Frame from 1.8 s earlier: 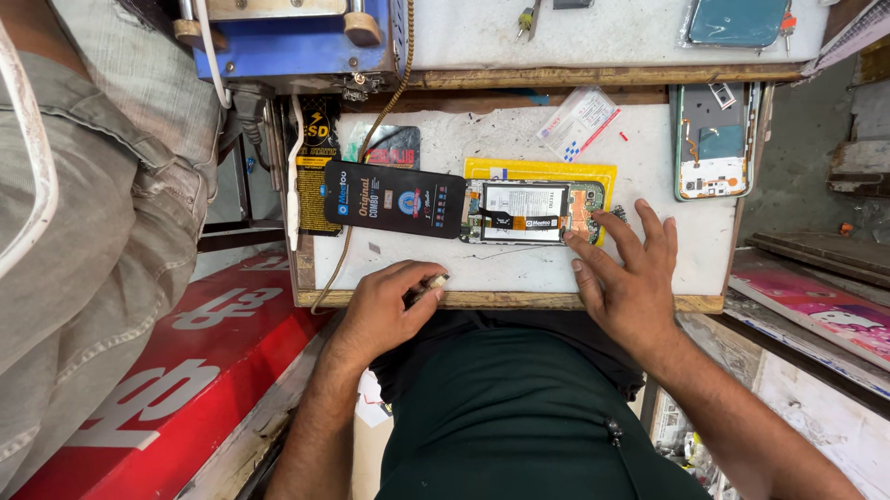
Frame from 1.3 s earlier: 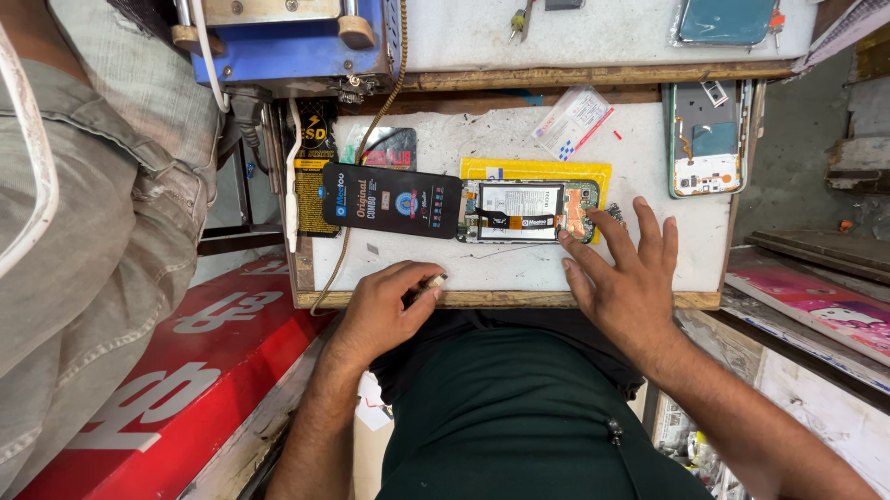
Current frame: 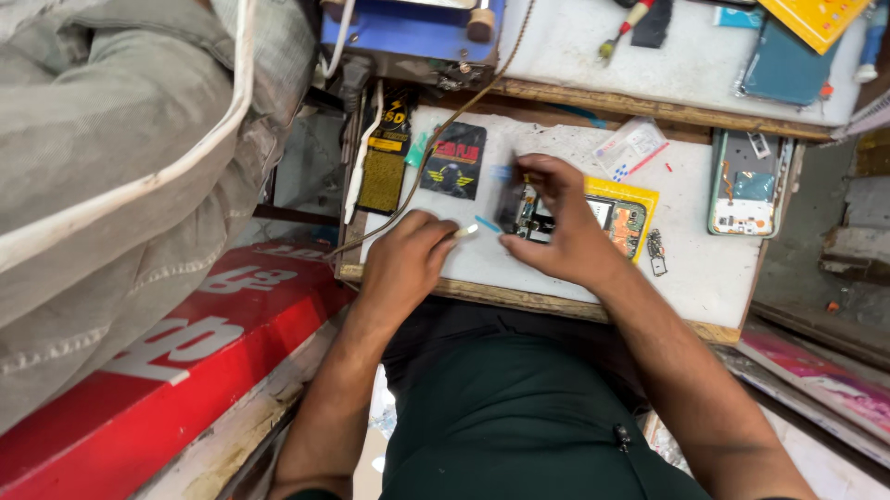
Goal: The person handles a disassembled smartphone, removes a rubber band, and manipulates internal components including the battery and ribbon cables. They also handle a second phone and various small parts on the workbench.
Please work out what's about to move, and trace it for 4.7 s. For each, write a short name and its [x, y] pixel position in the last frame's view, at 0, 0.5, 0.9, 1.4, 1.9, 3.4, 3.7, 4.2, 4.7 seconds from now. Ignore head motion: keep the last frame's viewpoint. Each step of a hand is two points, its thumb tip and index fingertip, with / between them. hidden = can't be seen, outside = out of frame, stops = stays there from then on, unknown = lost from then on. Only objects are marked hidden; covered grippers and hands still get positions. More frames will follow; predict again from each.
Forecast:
black replacement phone screen with printed film: [512, 194] [556, 215] [539, 227] [538, 223] [463, 198] [449, 193] stops
brown braided charging cable: [394, 218] [392, 218] [388, 221] [390, 218] [368, 223] stops
left hand: [454, 243]/[455, 226] [488, 212]/[495, 205] [482, 211]/[496, 205] [481, 210]/[498, 204] [415, 215]/[429, 173] [452, 334]/[418, 361] stops
right hand: [503, 241]/[535, 161] [523, 250]/[565, 163] [515, 258]/[548, 175] [515, 256]/[549, 174] [485, 241]/[494, 160] [636, 340]/[626, 318] [671, 299]/[663, 286] [623, 330]/[652, 297] [628, 339]/[632, 307]

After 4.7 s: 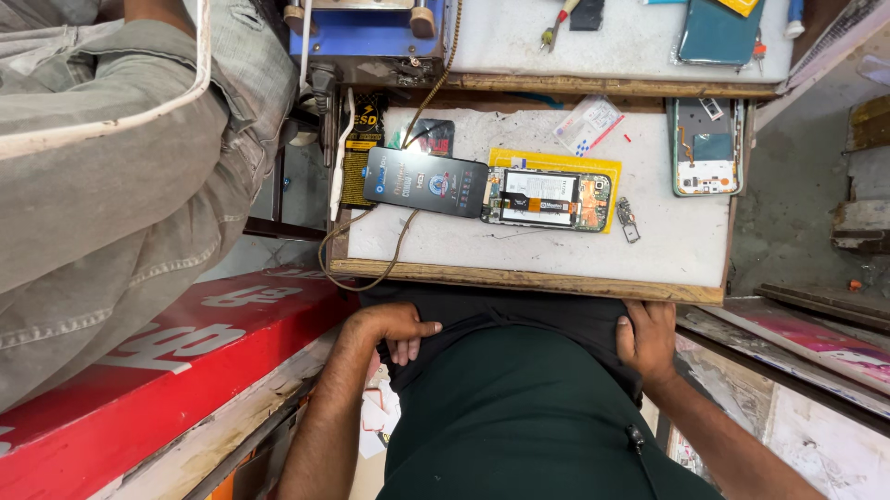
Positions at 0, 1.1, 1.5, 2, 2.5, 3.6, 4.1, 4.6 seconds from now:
left hand: [443, 326]/[413, 358] [444, 326]/[412, 358] [446, 326]/[414, 358] [480, 321]/[473, 313] [566, 260]/[575, 209] [557, 260]/[572, 209] [566, 266]/[575, 210] [556, 246]/[581, 205]
right hand: [617, 312]/[618, 280] [619, 308]/[621, 278] [618, 304]/[621, 280] [611, 307]/[611, 291] [589, 312]/[592, 292] [614, 229]/[619, 205] [584, 186]/[608, 173] [590, 197]/[600, 172]

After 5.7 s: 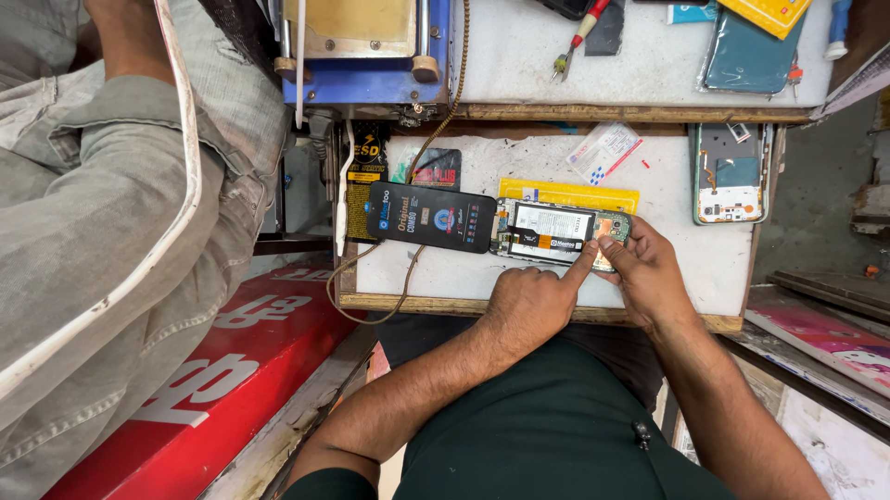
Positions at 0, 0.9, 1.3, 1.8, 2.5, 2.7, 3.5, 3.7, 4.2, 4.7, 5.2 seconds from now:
left hand: [569, 287]/[593, 244] [569, 289]/[593, 244] [566, 288]/[591, 244] [566, 293]/[592, 244] [573, 298]/[588, 242] [570, 302]/[587, 242] stops

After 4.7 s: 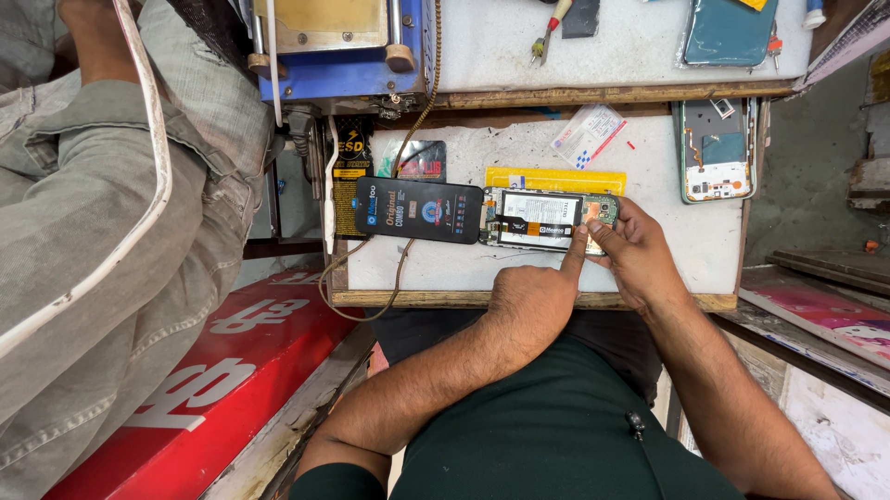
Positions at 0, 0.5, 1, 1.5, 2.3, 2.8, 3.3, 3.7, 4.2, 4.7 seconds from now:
left hand: [564, 290]/[578, 229] [561, 290]/[577, 228] [566, 292]/[576, 230] [574, 294]/[577, 227] [578, 291]/[576, 221] [579, 291]/[577, 222] [577, 292]/[577, 222] [575, 286]/[578, 221] [553, 267]/[578, 227] [560, 268]/[569, 230]
right hand: [593, 223]/[587, 203] [592, 222]/[586, 202] [590, 224]/[585, 202] [590, 220]/[584, 201] [589, 214]/[582, 196] [590, 214]/[582, 195] [589, 213]/[581, 195] [588, 215]/[581, 194] [631, 217]/[607, 197] [636, 259]/[655, 236]

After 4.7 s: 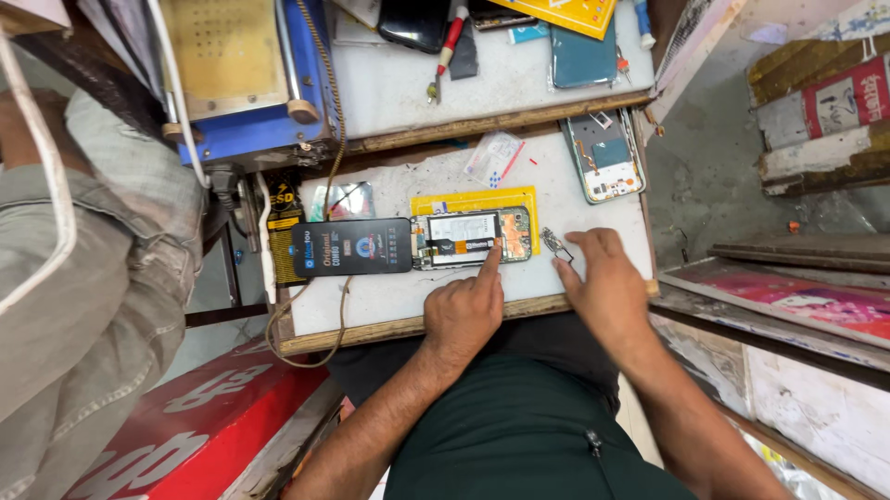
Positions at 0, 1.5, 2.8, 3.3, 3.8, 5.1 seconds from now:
left hand: [496, 280]/[495, 243] [403, 291]/[398, 278] [474, 280]/[472, 260] [474, 279]/[472, 260] [473, 279]/[472, 260] [335, 260]/[276, 215]
right hand: [562, 260]/[572, 237] [513, 265]/[510, 248] [517, 273]/[509, 255] [527, 262]/[520, 246] [547, 183]/[515, 171] [511, 271]/[507, 222]

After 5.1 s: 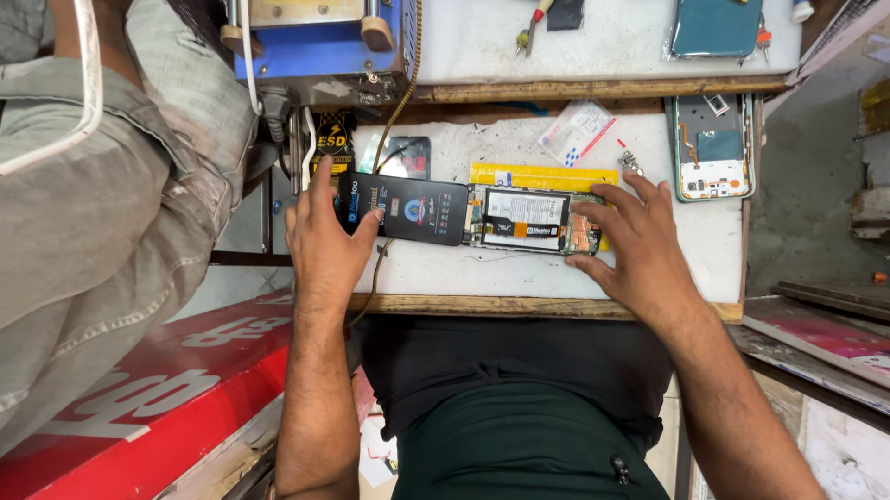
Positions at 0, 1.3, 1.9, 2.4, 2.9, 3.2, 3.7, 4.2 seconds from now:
black replacement phone screen with printed film: [403, 208] [393, 214] [393, 222] [394, 228] [395, 227] [397, 222] [400, 214] [399, 212]
left hand: [377, 219]/[322, 158] [341, 205]/[296, 162] [342, 205]/[299, 160] [338, 203]/[300, 158] [331, 193]/[320, 165] [338, 183]/[331, 161] [354, 166]/[346, 145] [392, 248]/[381, 186]
right hand: [571, 265]/[578, 209] [570, 268]/[586, 232] [569, 269]/[590, 235] [570, 269]/[584, 238] [571, 269]/[574, 236] stops

